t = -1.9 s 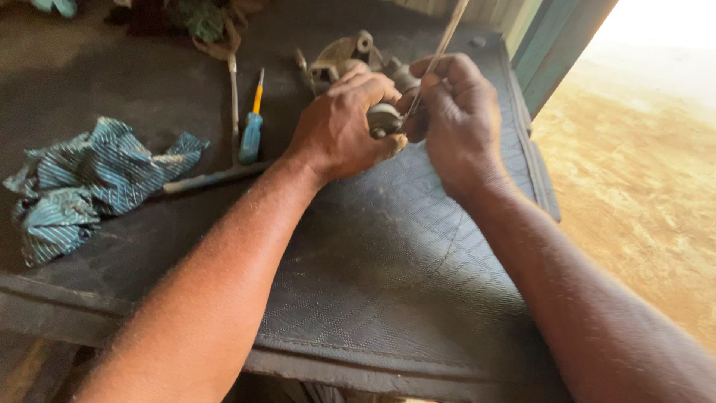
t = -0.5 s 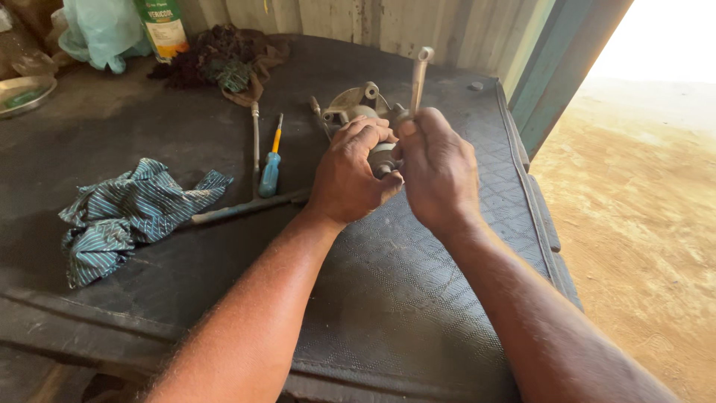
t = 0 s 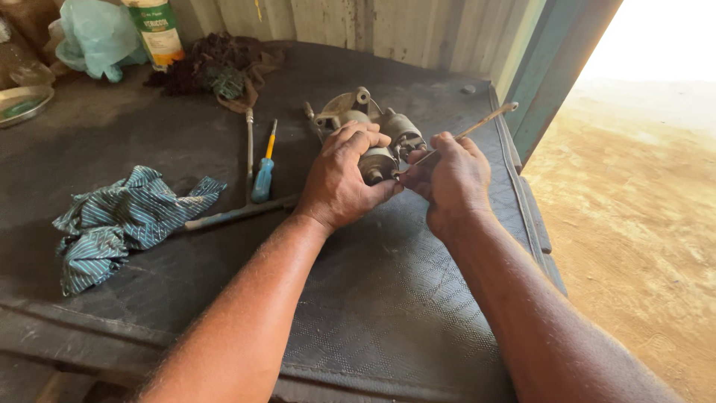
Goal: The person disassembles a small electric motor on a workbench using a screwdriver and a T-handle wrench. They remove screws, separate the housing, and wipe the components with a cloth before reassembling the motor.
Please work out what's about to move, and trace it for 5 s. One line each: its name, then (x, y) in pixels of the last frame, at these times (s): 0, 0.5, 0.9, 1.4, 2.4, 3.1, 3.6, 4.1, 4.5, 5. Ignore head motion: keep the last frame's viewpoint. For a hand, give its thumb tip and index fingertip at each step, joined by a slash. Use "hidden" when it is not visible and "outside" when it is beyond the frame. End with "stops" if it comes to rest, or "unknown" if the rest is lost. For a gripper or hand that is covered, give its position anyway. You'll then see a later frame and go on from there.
silver ring spanner: (456, 140) (457, 151) (441, 98) (457, 155) (456, 145) (444, 90) (471, 139) (472, 131) (469, 138) (469, 140)
left hand: (401, 184)/(384, 142) (389, 174)/(381, 140) (398, 183)/(382, 141) (391, 176)/(383, 142) (397, 183)/(383, 143) (398, 182)/(389, 152) (394, 170)/(399, 172) (400, 180)/(389, 168) (405, 182)/(391, 173) (404, 185)/(391, 172)
right hand: (444, 136)/(432, 139) (442, 146)/(432, 150) (431, 106)/(417, 115) (443, 149)/(435, 151) (439, 142)/(435, 140) (444, 104)/(432, 104) (476, 120)/(472, 119) (470, 131)/(463, 132) (467, 136)/(461, 139) (467, 135)/(460, 138)

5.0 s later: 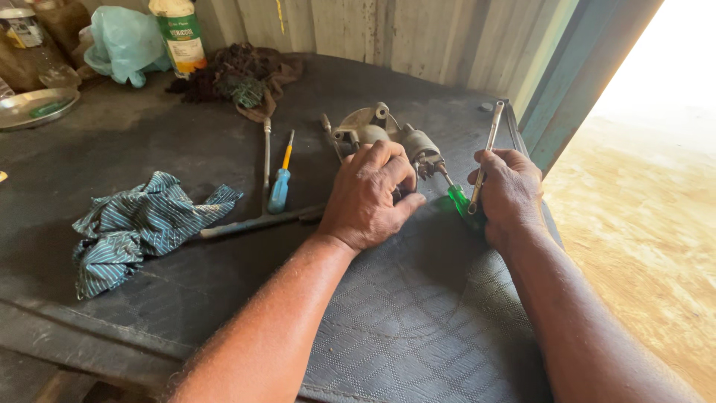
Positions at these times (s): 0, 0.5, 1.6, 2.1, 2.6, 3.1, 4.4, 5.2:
silver ring spanner: (486, 158) (486, 158) (456, 168) hidden hidden hidden hidden hidden
green-handled screwdriver: (456, 195) (456, 195) (456, 195) (453, 161) (452, 166) stops
left hand: (420, 201)/(407, 188) (415, 200)/(413, 191) (417, 200)/(410, 190) (420, 204)/(410, 188) (414, 206)/(410, 190) (414, 202)/(418, 194) (414, 204)/(404, 197) (269, 129)/(258, 121)
right hand: (484, 153)/(476, 156) (482, 154)/(476, 157) (453, 173)/(471, 181) (452, 177)/(468, 147) (441, 188)/(462, 154) (441, 184)/(456, 160) (440, 181)/(454, 162) (454, 171)/(464, 157)

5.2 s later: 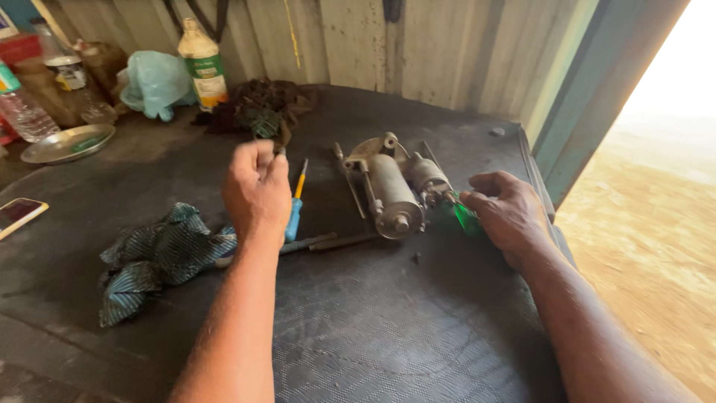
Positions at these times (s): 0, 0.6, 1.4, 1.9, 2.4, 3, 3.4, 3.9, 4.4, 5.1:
T-handle socket wrench with dark handle: (356, 199) (356, 199) (341, 183) (340, 198) (333, 197) (321, 208) (329, 205) (360, 175) (370, 176) (479, 140)
left hand: (283, 159)/(273, 152) (305, 202)/(282, 204) (371, 210)/(358, 189) (362, 213)/(346, 189) (349, 224)/(354, 209) (374, 258)/(368, 234) (352, 257)/(352, 240) (324, 188)/(317, 176) (457, 258)/(462, 255) outside
right hand: (465, 196)/(476, 182) (460, 198)/(472, 183) (454, 205)/(467, 188) (462, 201)/(477, 185) (452, 206)/(454, 177) (449, 194)/(442, 177) (459, 190)/(445, 167) (439, 161)/(444, 155) (438, 156)/(417, 166) (567, 108)/(526, 123)

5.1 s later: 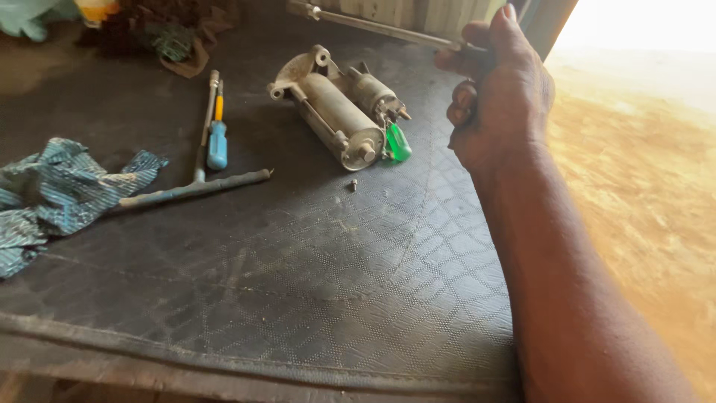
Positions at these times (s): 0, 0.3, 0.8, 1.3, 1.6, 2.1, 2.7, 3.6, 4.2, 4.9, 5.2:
grey metal starter motor: (338, 107) (338, 107) (339, 99) (338, 102) (336, 103) (331, 101) (328, 101) (313, 107) stops
T-handle socket wrench with dark handle: (408, 35) (425, 32) (513, 197) (507, 227) (497, 235) (467, 227) (444, 234) (469, 224) (489, 224) (487, 217) (477, 233)
left hand: (511, 370)/(518, 358) (503, 352)/(507, 329) (399, 156)/(383, 117) (375, 150)/(361, 129) (376, 163)/(359, 133) (386, 146)/(361, 134) (381, 143)/(363, 129) (483, 190)/(508, 178) (470, 176)/(495, 162) (460, 176)/(490, 161) (455, 183)/(487, 168)
right hand: (511, 11)/(470, 34) (514, 21)/(484, 39) (592, 239)/(563, 224) (581, 280)/(569, 259) (575, 290)/(560, 267) (519, 285)/(513, 264) (491, 308)/(476, 257) (525, 292)/(528, 245) (507, 306)/(525, 274) (560, 309)/(587, 275) (576, 283)/(626, 251)

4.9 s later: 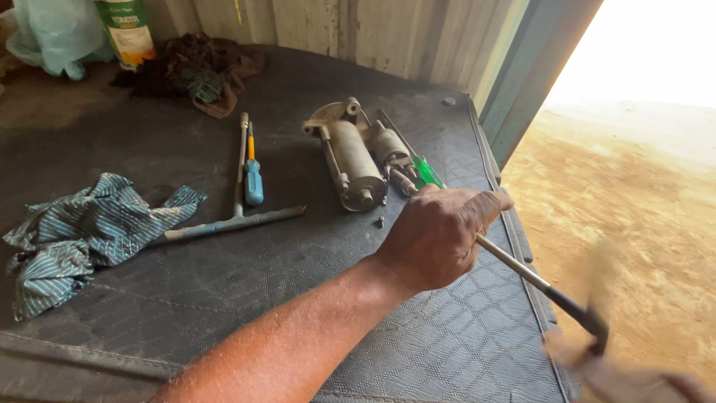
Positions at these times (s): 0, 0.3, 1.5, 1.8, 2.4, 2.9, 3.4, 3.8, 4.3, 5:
T-handle socket wrench with dark handle: (498, 253) (490, 268) (500, 259) (495, 254) (491, 264) (495, 263) (523, 271) (455, 237) (447, 229) (445, 234)
left hand: (477, 215)/(504, 202) (472, 222)/(501, 208) (470, 215)/(498, 199) (472, 214)/(499, 199) (464, 218)/(493, 206) (466, 213)/(496, 205) (406, 191)/(435, 178) (392, 170)/(377, 170) (390, 182)/(391, 179) (391, 161)/(385, 166)
right hand: (568, 343)/(590, 310) (583, 317)/(626, 287) (510, 356)/(534, 310) (636, 307)/outside (621, 303)/outside (587, 323)/(673, 280) (606, 338)/(650, 284) (477, 284)/(491, 243) (442, 279)/(487, 212) (456, 267)/(491, 244)

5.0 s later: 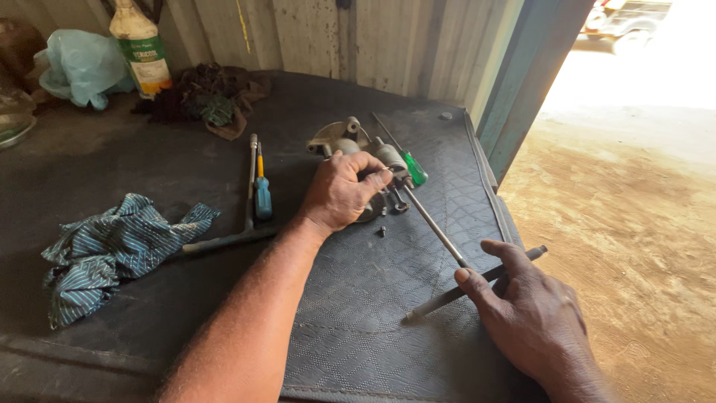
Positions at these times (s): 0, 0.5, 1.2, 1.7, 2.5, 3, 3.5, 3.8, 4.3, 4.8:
grey metal starter motor: (358, 162) (321, 167) (332, 170) (306, 168) (335, 182) (325, 175) (326, 174) (331, 171) (345, 165) (345, 164)
T-handle socket wrench with dark handle: (445, 242) (434, 231) (431, 230) (422, 229) (421, 237) (416, 232) (460, 217) (508, 208) (492, 263) (488, 248)
left hand: (391, 174)/(385, 179) (273, 129)/(271, 131) (363, 208)/(339, 159) (290, 175)/(301, 162) (316, 173)/(343, 157) (301, 175)/(318, 153) (309, 173)/(320, 149) (316, 168)/(325, 146) (328, 160)/(339, 142) (325, 163)/(337, 144)
right hand: (457, 273)/(491, 250) (458, 275)/(484, 259) (447, 278)/(473, 266) (441, 276)/(462, 260) (439, 281)/(447, 285) (428, 299)/(430, 254) (470, 269)/(507, 249) (568, 263)/(556, 238) (563, 313)/(546, 293) (556, 277)/(540, 256)

